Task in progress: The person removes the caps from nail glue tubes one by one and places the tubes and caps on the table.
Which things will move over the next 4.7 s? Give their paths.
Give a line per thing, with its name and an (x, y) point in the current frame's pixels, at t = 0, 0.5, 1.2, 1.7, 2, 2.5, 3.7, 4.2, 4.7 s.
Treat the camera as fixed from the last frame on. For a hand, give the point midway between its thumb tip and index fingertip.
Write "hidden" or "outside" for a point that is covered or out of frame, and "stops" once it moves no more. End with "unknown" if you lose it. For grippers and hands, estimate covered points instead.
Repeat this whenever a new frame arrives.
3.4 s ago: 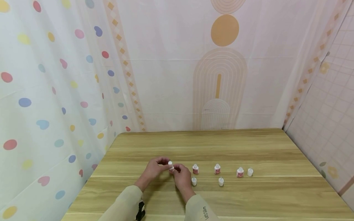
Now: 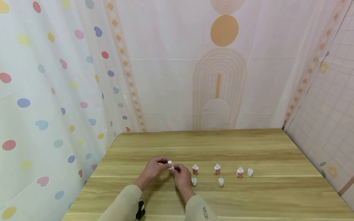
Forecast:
white nail glue cap with brush: (170, 163) (169, 161) (168, 160) (167, 160) (166, 160) (164, 160) (164, 156) stops
left hand: (163, 163) (163, 161) (162, 159) (160, 158) (159, 158) (157, 158) (156, 155) stops

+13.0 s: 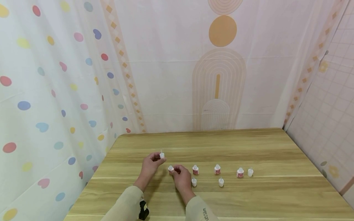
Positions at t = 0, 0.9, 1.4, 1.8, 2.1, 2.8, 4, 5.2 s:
white nail glue cap with brush: (162, 155) (162, 156) (161, 158) (161, 160) (161, 162) (163, 166) (164, 171) (164, 171)
left hand: (157, 156) (157, 157) (156, 158) (155, 160) (156, 163) (157, 167) (158, 172) (156, 172)

